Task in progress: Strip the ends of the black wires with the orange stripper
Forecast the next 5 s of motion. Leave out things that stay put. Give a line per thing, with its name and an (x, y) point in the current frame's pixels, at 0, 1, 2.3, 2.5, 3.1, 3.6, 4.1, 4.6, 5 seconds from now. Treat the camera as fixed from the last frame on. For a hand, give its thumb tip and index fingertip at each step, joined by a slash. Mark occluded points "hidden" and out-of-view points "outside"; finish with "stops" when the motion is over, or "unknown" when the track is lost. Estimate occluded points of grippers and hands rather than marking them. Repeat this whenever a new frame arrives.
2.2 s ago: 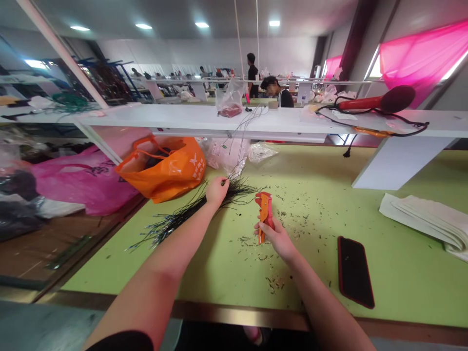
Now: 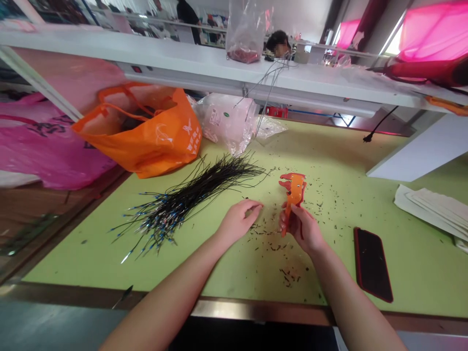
thin black wire: hidden hidden (210, 189) (210, 187) (145, 150) (226, 209) (240, 225) (234, 229) (221, 213)
left hand: (260, 208)/(263, 209) (262, 215)/(265, 216) (217, 185)/(222, 182) (215, 182)/(220, 180) (132, 135)/(119, 127) (238, 208)/(244, 206) (269, 214)/(269, 216) (264, 214)/(274, 212) (264, 211)/(269, 213)
right hand: (289, 205)/(284, 210) (281, 206)/(280, 204) (285, 205)/(282, 204) (285, 205)/(281, 203) (283, 205)/(280, 204) (285, 204)/(284, 200) (287, 203)/(286, 199) (281, 207)/(283, 201) (281, 210)/(277, 205)

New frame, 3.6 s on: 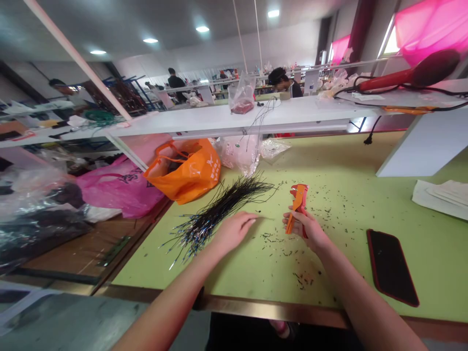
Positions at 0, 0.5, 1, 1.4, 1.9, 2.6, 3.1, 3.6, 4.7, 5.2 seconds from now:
orange wire stripper: (298, 203) (301, 201) (299, 201) (293, 204) (283, 217) (284, 218) (283, 218) (284, 218) (298, 201) (284, 210)
thin black wire: (241, 220) (256, 235) (250, 237) (238, 224) (229, 221) (230, 224) (230, 223) (230, 222) (232, 216) (227, 223)
left hand: (251, 219)/(257, 217) (280, 223)/(281, 225) (274, 222)/(283, 220) (274, 219)/(278, 221) (255, 206)/(261, 209) (261, 210)/(264, 212) (261, 210)/(264, 213) (262, 210)/(263, 212) (265, 214)/(270, 213) (265, 215)/(269, 217)
right hand: (289, 211)/(290, 208) (292, 210)/(292, 207) (286, 213)/(289, 209) (285, 216)/(285, 213) (289, 228)/(279, 232) (288, 229)/(279, 232) (286, 229)/(280, 235) (285, 228)/(283, 236) (300, 211)/(289, 212) (290, 223)/(276, 227)

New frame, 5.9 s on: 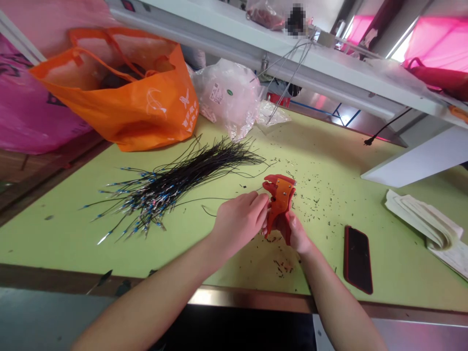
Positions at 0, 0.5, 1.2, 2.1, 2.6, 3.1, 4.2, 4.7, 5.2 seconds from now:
orange wire stripper: (280, 199) (280, 199) (283, 201) (282, 200) (304, 194) (325, 190) (333, 192) (329, 192) (327, 192)
thin black wire: (208, 199) (208, 198) (209, 199) (210, 198) (217, 199) (221, 200) (199, 196) (211, 195) (219, 190)
left hand: (260, 201)/(261, 208) (262, 202)/(262, 210) (265, 207)/(265, 215) (266, 206)/(266, 214) (270, 208)/(271, 212) (270, 207)/(271, 207) (177, 172)/(178, 170) (228, 200)/(230, 196) (240, 189)/(240, 189)
right hand: (292, 217)/(266, 219) (296, 214)/(263, 212) (288, 214)/(266, 214) (283, 212)/(274, 230) (283, 206)/(280, 205) (295, 197)/(293, 196) (310, 192)/(313, 194) (307, 193)/(310, 194) (305, 194)/(308, 194)

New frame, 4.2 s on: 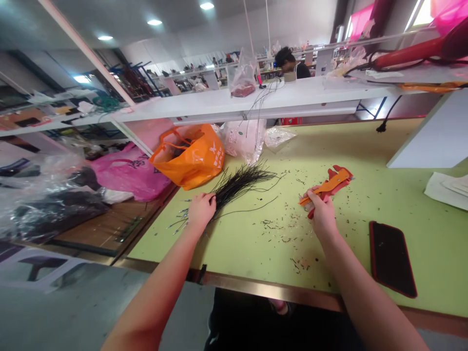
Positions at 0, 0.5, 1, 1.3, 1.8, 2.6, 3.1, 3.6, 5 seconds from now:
orange wire stripper: (329, 186) (325, 187) (323, 187) (321, 186) (321, 187) (321, 186) (313, 188) (298, 191) (299, 192)
thin black wire: (230, 213) (237, 210) (242, 205) (240, 188) (250, 194) (244, 175) (236, 202) (229, 207) (235, 206)
left hand: (213, 196)/(215, 195) (250, 211)/(252, 209) (258, 201)/(260, 202) (238, 181)/(241, 179) (266, 190)/(267, 190) (251, 165)/(254, 163) (253, 190)/(250, 192) (224, 191)/(225, 190) (229, 197)/(232, 191)
right hand: (306, 190)/(314, 191) (303, 191)/(311, 192) (301, 193)/(308, 193) (299, 192)/(306, 194) (300, 193)/(306, 194) (300, 193)/(307, 193) (295, 195)/(300, 194) (286, 203)/(286, 199) (286, 203)/(287, 200)

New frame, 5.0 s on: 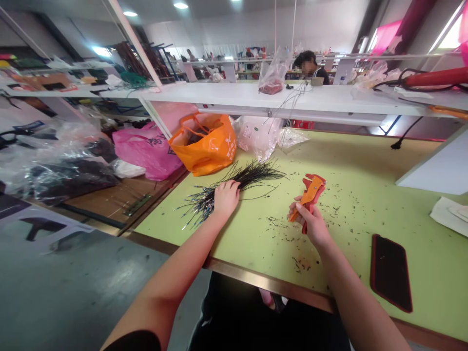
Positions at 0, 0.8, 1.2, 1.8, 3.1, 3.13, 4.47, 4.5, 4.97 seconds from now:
orange wire stripper: (310, 195) (308, 196) (308, 196) (323, 194) (302, 205) stops
thin black wire: hidden (253, 204) (261, 205) (258, 229) (251, 214) (251, 214) (247, 220) stops
left hand: (237, 190)/(240, 185) (251, 209)/(257, 207) (257, 213)/(262, 207) (294, 229)/(296, 216) (276, 196)/(282, 196) (275, 196)/(282, 194) (268, 203)/(279, 201) stops
right hand: (297, 203)/(296, 201) (293, 204)/(296, 200) (293, 204)/(296, 202) (308, 198)/(312, 197) (306, 217)/(294, 221) (307, 217)/(294, 221) (307, 219)/(292, 225) (306, 220)/(291, 225) (301, 219)/(296, 229)

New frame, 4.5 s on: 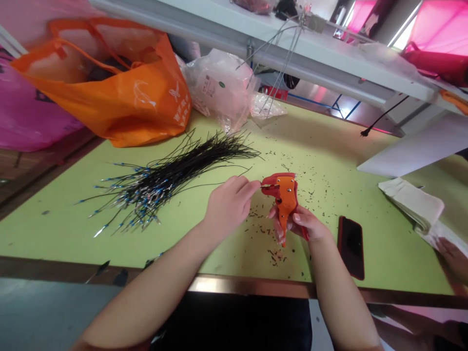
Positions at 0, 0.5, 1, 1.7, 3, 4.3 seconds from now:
orange wire stripper: (285, 199) (285, 199) (283, 196) (363, 195) (279, 195) (278, 194)
thin black wire: (212, 216) (211, 217) (209, 215) hidden (204, 228) (203, 231)
right hand: (293, 217)/(272, 221) (287, 216)/(278, 224) (282, 214)/(278, 225) (351, 209)/(321, 216) (291, 211)/(257, 210) (292, 208)/(258, 206)

